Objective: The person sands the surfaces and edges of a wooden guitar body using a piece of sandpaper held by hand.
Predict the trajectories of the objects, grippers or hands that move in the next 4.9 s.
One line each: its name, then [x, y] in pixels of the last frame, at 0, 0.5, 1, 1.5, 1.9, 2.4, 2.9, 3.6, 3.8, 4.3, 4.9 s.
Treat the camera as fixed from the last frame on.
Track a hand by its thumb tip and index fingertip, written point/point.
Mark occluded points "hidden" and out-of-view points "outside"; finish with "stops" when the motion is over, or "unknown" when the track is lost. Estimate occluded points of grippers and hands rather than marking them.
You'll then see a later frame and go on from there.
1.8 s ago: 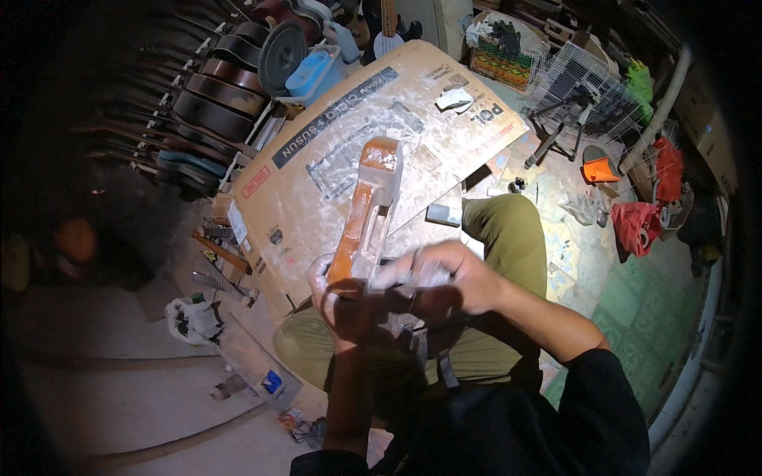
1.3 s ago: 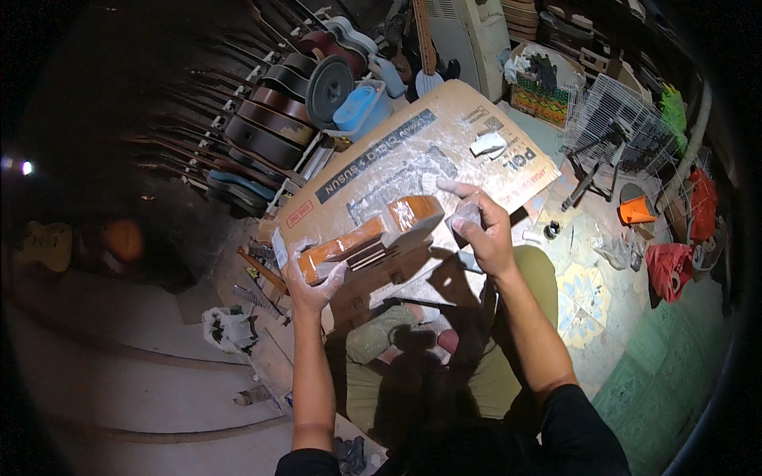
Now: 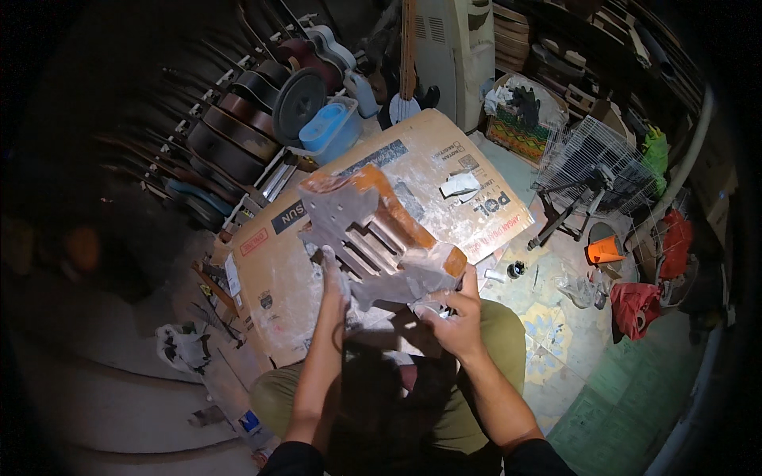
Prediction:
wooden guitar body: [375, 242] [336, 284] [345, 296] [350, 295] [343, 307] [348, 306] stops
folded piece of sandpaper: [431, 309] [382, 326] [386, 343] [408, 313] [405, 307] [395, 314] [394, 314] [400, 310] [395, 320] [400, 311] [392, 322]
left hand: [320, 246]/[339, 242] [300, 277]/[283, 289] [314, 283]/[292, 281] [346, 282]/[311, 266] [351, 283]/[312, 268] [356, 281]/[317, 268] [358, 282]/[320, 263] [360, 288]/[323, 265] [361, 289]/[322, 265] [358, 290]/[321, 267] [360, 286]/[324, 272]
right hand: [414, 313]/[419, 298] [369, 318]/[361, 320] [384, 336]/[380, 336] [401, 314]/[401, 314] [402, 310]/[401, 310] [386, 314]/[396, 314] stops

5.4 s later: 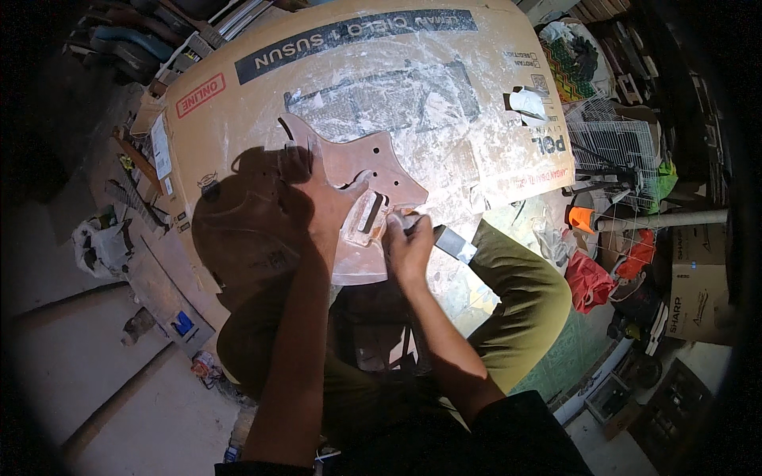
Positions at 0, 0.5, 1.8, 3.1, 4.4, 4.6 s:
right hand: [394, 217]/[402, 222] [394, 221]/[406, 226] [395, 219]/[404, 217] [390, 231]/[402, 233] stops

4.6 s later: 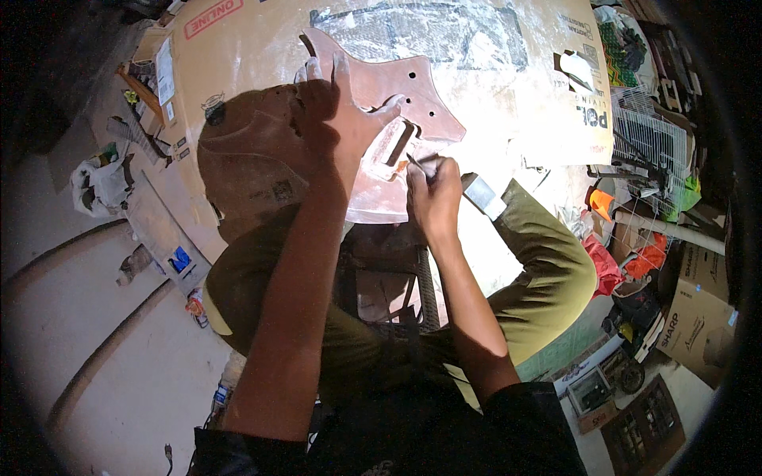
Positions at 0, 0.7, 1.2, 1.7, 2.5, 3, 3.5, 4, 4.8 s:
folded piece of sandpaper: [425, 165] [427, 175] [423, 173] [423, 172] [422, 175] [427, 177] [454, 147] [433, 150] [422, 177]
right hand: [413, 177]/[426, 176] [414, 174]/[429, 180] [411, 166]/[426, 171] [412, 171]/[425, 171] [415, 164]/[428, 171] [420, 170]/[432, 172] [439, 148]/[448, 159] [418, 160]/[433, 162] [410, 176]/[423, 178]

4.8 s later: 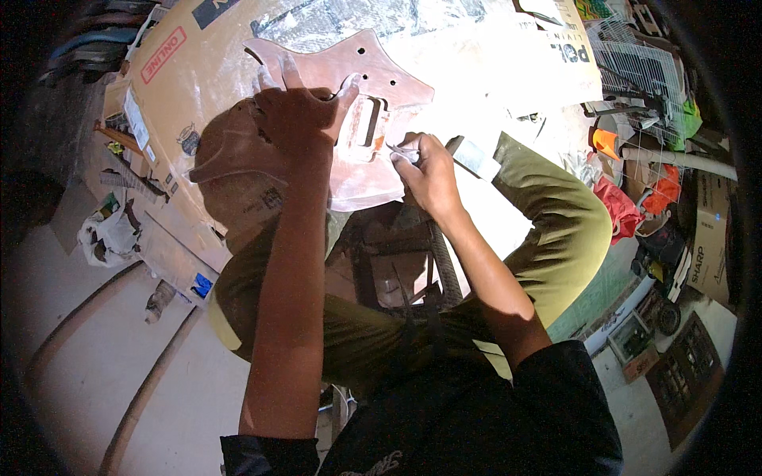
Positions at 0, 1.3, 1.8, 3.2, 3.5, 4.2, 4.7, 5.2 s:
folded piece of sandpaper: [406, 151] [404, 149] [408, 150] [396, 141] [404, 144] [404, 123] [396, 132] [399, 142]
left hand: [347, 87]/[285, 64] [353, 88]/[291, 69] [356, 89]/[295, 65] [353, 89]/[284, 62] [356, 89]/[286, 61] [340, 88]/[289, 84] [336, 84]/[284, 78] [333, 96]/[284, 81]
right hand: [393, 154]/[408, 152] [390, 155]/[406, 150] [392, 155]/[408, 152] [389, 150]/[401, 145] [394, 154]/[406, 150] [391, 133]/[404, 133] [387, 139]/[403, 144] [393, 158]/[402, 150]

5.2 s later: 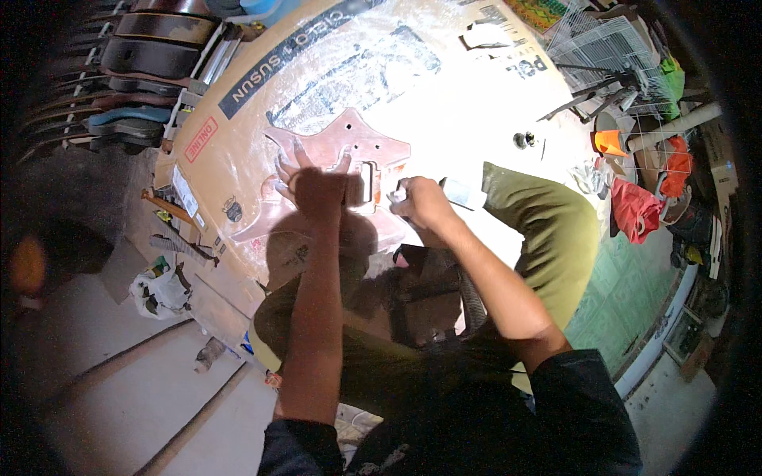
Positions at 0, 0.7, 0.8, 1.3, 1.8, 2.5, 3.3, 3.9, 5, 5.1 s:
wooden guitar body: [336, 184] [327, 181] [328, 181] [332, 179] [326, 179] [325, 177] [330, 183] [317, 179] [353, 175] [350, 176]
folded piece of sandpaper: [399, 194] [442, 179] [445, 174] [464, 156] [460, 151] [459, 155] [460, 151] [467, 134] [426, 119] [423, 120]
left hand: [341, 165]/[301, 158] [387, 224]/[369, 196] [391, 225]/[371, 199] [410, 214]/[376, 180] [411, 192]/[376, 162] [403, 196]/[374, 162] [386, 225]/[364, 209] [340, 218]/[304, 232] [362, 169]/[309, 158] [359, 170]/[306, 160]
right hand: [396, 209]/[403, 201] [438, 197]/[445, 173] [442, 192]/[447, 166] [458, 171]/[468, 153] [458, 166]/[466, 150] [457, 172]/[465, 153] [453, 165]/[464, 150] [459, 140]/[471, 129] [415, 125]/[426, 126] [413, 126]/[426, 126]

